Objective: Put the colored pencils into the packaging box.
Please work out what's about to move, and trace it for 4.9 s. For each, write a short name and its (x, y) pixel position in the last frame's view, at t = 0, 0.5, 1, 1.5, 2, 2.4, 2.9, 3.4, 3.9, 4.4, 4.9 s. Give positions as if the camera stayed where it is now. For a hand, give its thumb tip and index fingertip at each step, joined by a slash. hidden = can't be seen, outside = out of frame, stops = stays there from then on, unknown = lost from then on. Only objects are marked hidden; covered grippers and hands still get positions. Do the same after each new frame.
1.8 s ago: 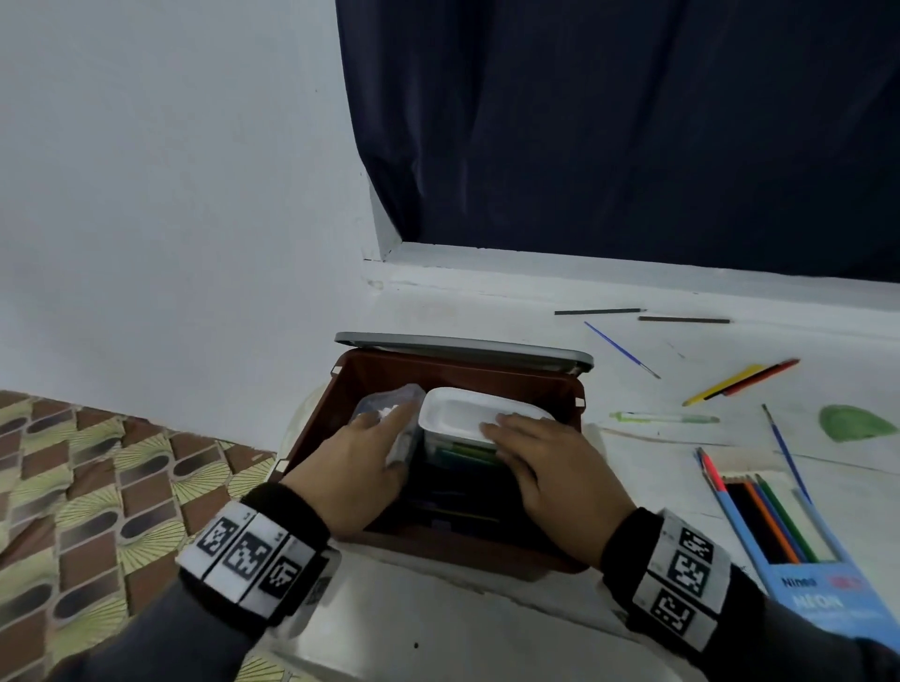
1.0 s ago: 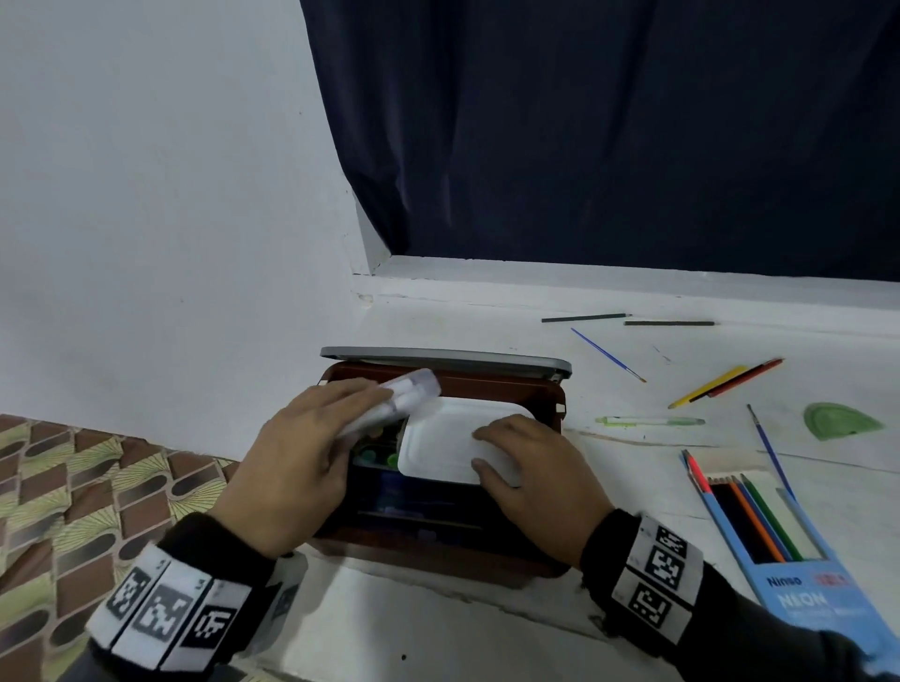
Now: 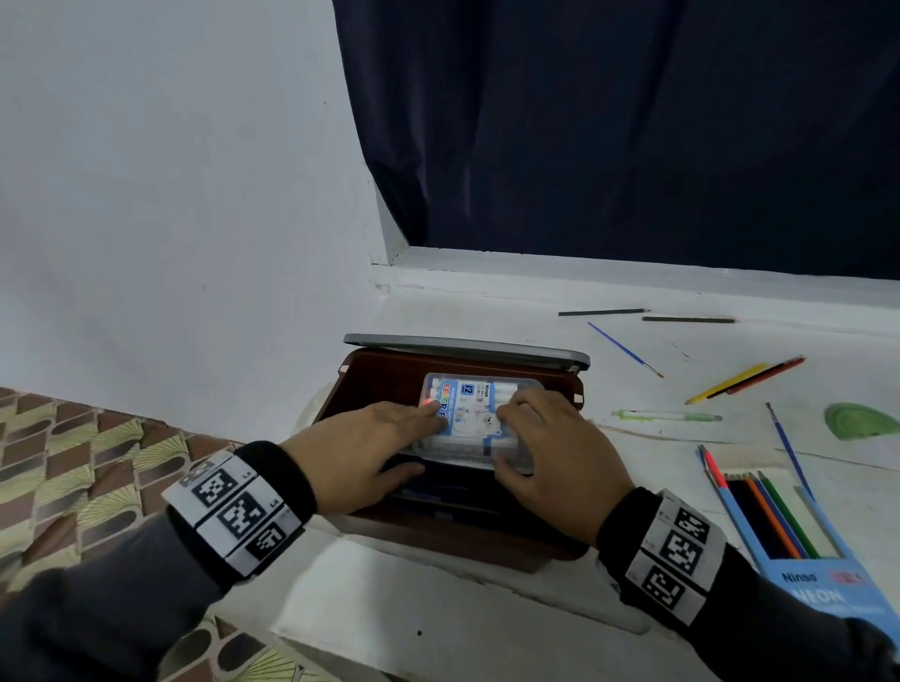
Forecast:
clear plastic marker case: (475, 416) (474, 416) (471, 416) (469, 411) (457, 413) (448, 415) stops
blue zip pencil pouch: (453, 488) (444, 484) (448, 486) (456, 466) (458, 391) (710, 497) outside outside outside outside outside
left hand: (423, 462)/(450, 409) (386, 485)/(390, 455) (389, 496)/(386, 457) (403, 443)/(398, 452) (387, 310)/(416, 295) (557, 413)/(589, 415) (763, 542)/(746, 506) (736, 480)/(737, 487) (684, 485)/(720, 476) (731, 479)/(744, 492) (742, 460)/(764, 473)
right hand: (494, 458)/(501, 423) (494, 453)/(504, 420) (495, 455)/(501, 421) (490, 452)/(496, 413) (548, 415)/(520, 391) (703, 467)/(698, 466) (884, 526)/(895, 537) (864, 489)/(858, 485) (722, 459)/(725, 453) (770, 463)/(746, 466) (844, 456)/(863, 451)

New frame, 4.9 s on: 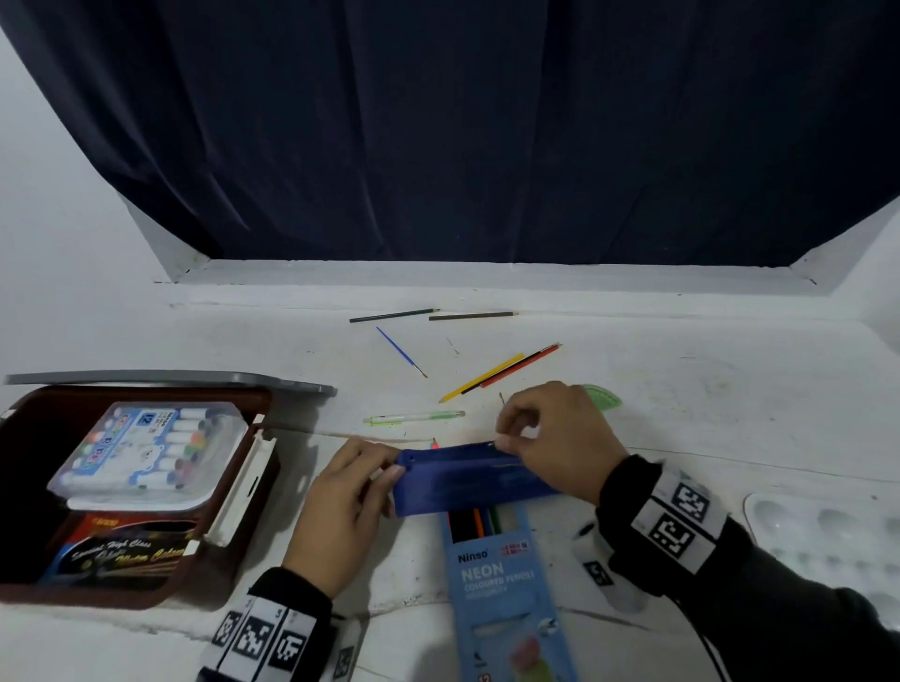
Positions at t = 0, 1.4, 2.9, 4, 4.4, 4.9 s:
blue zip pencil pouch: (475, 477) (474, 485) (451, 478) (511, 479) (523, 482) (521, 493)
green protractor: (600, 398) (478, 396) hidden hidden hidden hidden
light green pen: (415, 418) (415, 418) (445, 469) hidden hidden hidden
left hand: (395, 464)/(410, 474) (409, 484)/(409, 499) (408, 497)/(410, 461) (532, 436)/(519, 438) (555, 427)/(557, 430) (551, 444)/(542, 451)
right hand: (493, 446)/(502, 440) (503, 386)/(484, 389) (492, 439)/(484, 445) (546, 442)/(549, 439) (557, 448)/(558, 442) (563, 456)/(571, 455)

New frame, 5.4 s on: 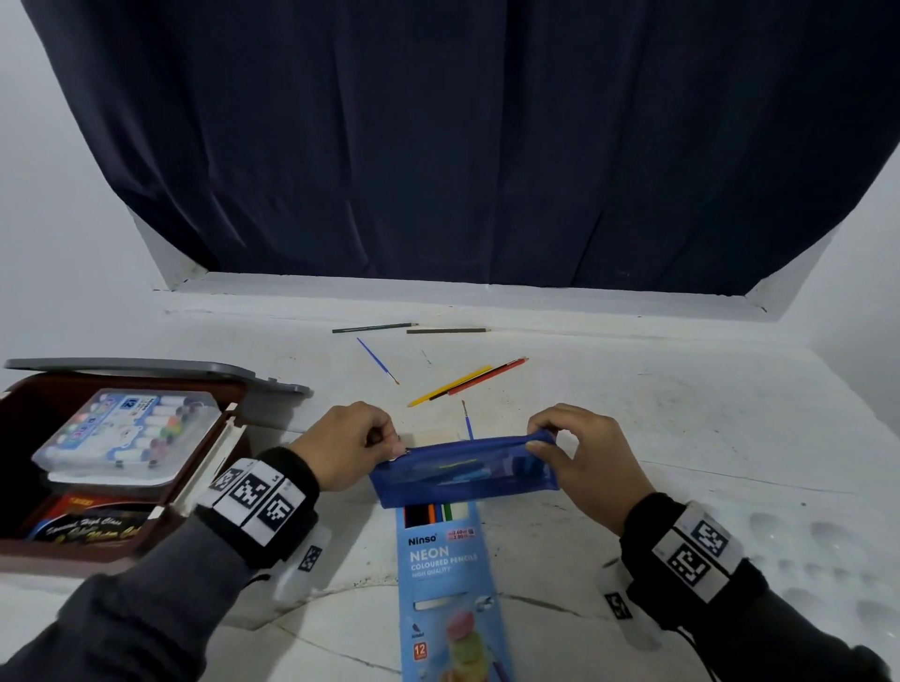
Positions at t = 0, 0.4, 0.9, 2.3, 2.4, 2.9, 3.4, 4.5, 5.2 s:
clear plastic marker case: (127, 433) (127, 433) (127, 433) (127, 433) (127, 433) (127, 433) (127, 433) (130, 436) (31, 458)
blue zip pencil pouch: (464, 470) (458, 476) (452, 486) (212, 517) (213, 513) (201, 530) (219, 517) (242, 529) (242, 529)
left hand: (404, 447)/(390, 455) (359, 452)/(347, 458) (372, 463)/(357, 469) outside outside outside outside outside outside
right hand: (530, 443)/(532, 443) (534, 457)/(535, 455) (484, 477)/(482, 472) (60, 500)/(59, 484) (67, 489)/(59, 476) outside/(37, 549) outside/(45, 536) (114, 456)/(108, 429) (21, 443)/(18, 421)

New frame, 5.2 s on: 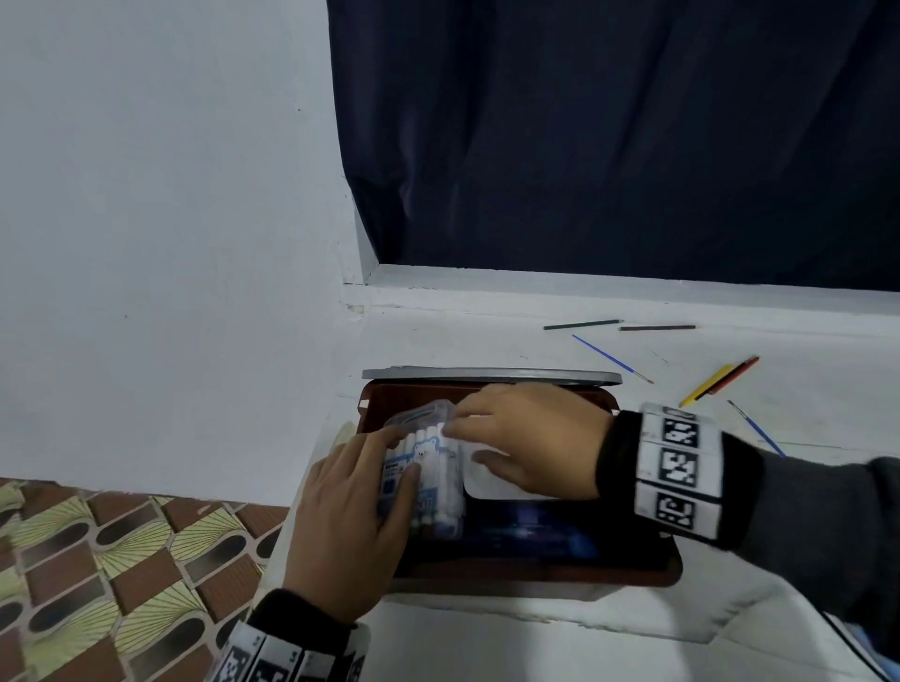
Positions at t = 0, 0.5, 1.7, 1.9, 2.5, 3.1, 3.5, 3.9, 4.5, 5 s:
clear plastic marker case: (419, 471) (424, 460) (387, 478) stops
yellow colored pencil: (706, 384) (706, 384) (706, 384) (706, 384) (706, 384) (705, 385) (709, 369) (817, 402) (814, 473) (725, 455)
red colored pencil: (734, 375) (734, 375) (734, 375) (734, 375) (734, 375) (717, 384) (752, 396) (830, 366) (836, 450) (759, 438)
left hand: (418, 470)/(411, 442) (434, 497)/(433, 464) (661, 500)/(649, 471) (823, 506)/(808, 476) (748, 404)/(740, 400) (694, 397)/(684, 398) (705, 367)/(700, 377) (831, 368)/(823, 375) (811, 407)/(805, 414) (728, 384)/(725, 387)
right hand: (473, 458)/(445, 434) (568, 518)/(564, 452) (706, 456)/(682, 440) (843, 462)/(820, 459) (851, 393)/(840, 392) (754, 373)/(737, 375) (781, 383)/(771, 384) (869, 380)/(869, 378) (861, 436)/(848, 454) (773, 426)/(792, 440)

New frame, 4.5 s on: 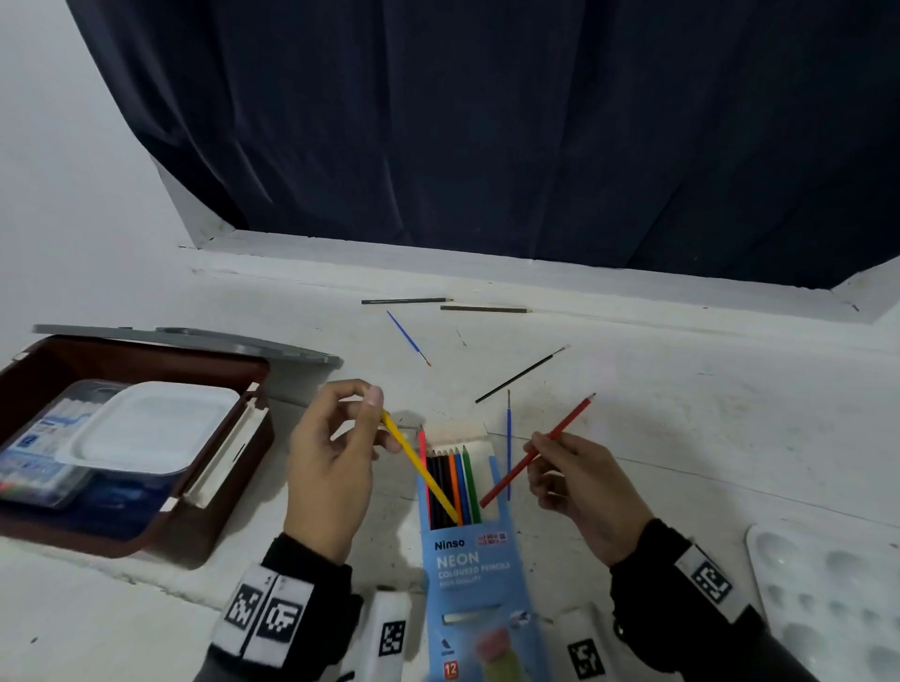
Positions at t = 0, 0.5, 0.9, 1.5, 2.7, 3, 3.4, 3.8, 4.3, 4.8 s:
yellow colored pencil: (420, 467) (457, 443) (466, 476) (471, 490) hidden hidden hidden (474, 483) stops
red colored pencil: (537, 450) (492, 430) (486, 458) (481, 468) hidden hidden hidden (489, 483) stops
dark green colored pencil: (406, 300) (406, 300) (406, 300) (406, 300) (406, 300) (407, 299) (434, 312) (429, 240) (404, 378) (420, 436)
brown colored pencil: (485, 308) (485, 308) (485, 308) (485, 308) (485, 308) (484, 307) (488, 315) (524, 256) (483, 400) (440, 442)
small blue paintbrush: (408, 339) (408, 339) (408, 339) (408, 339) (408, 339) (408, 339) (429, 337) (417, 359) stops
left hand: (376, 392)/(381, 401) (449, 369)/(446, 372) (473, 439)/(462, 419) (465, 493)/(467, 446) (419, 304)/(416, 283) (410, 309)/(411, 303) (415, 306)/(421, 308) (427, 241)/(426, 242) (407, 394)/(401, 383) (422, 438)/(417, 438)
right hand: (535, 435)/(521, 454) (481, 417)/(491, 434) (475, 451)/(485, 431) (486, 485)/(464, 446) (498, 322)/(485, 310) (479, 321)/(471, 298) (515, 319)/(505, 321) (539, 281)/(511, 271) (509, 397)/(521, 401) (458, 411)/(476, 421)

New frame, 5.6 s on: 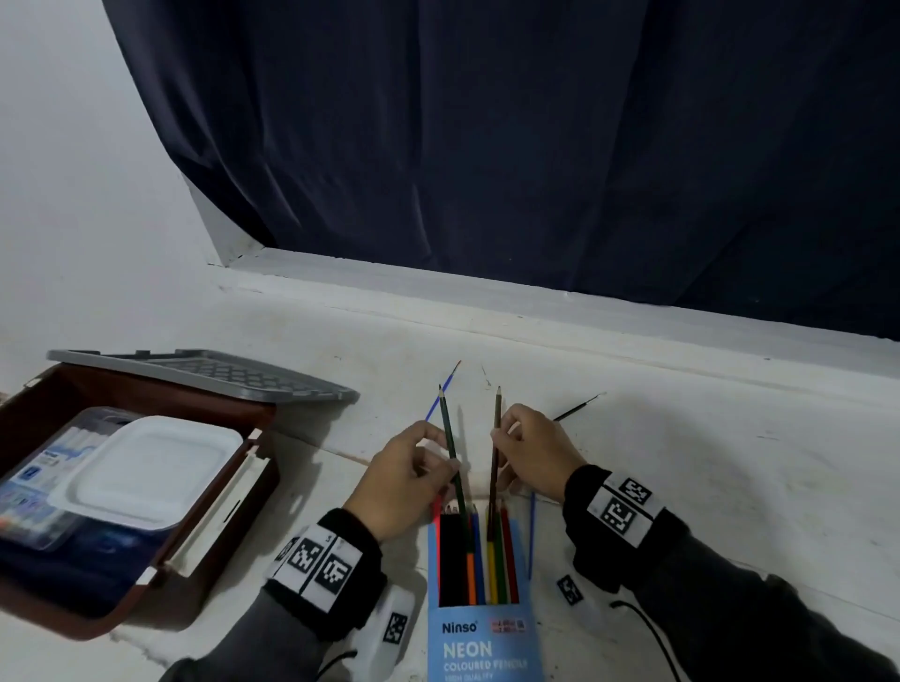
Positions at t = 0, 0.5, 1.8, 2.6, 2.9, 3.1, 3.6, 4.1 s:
dark green colored pencil: (454, 461) (489, 504) (535, 505) stops
brown colored pencil: (495, 464) (504, 497) (544, 456) (544, 456) (544, 456) (544, 456) (544, 456) hidden
blue colored-pencil packaging box: (482, 619) (482, 619) (481, 655) (496, 532) (499, 538) (502, 533) (514, 537) (514, 530)
neon red colored pencil: (437, 541) (437, 541) (437, 541) (437, 541) (445, 404) (445, 422) (455, 452) hidden
left hand: (455, 460)/(449, 454) (495, 498)/(470, 486) (448, 580)/(426, 592) (442, 397)/(443, 382) (450, 384)/(452, 393) (457, 382)/(451, 396) (457, 392)/(454, 350) (463, 425)/(466, 394)
right hand: (496, 429)/(503, 438) (495, 464)/(504, 465) (492, 570)/(511, 575) (545, 467)/(577, 421) (547, 449)/(564, 382) (548, 447)/(576, 363) (553, 447)/(599, 358) (557, 461)/(548, 458)

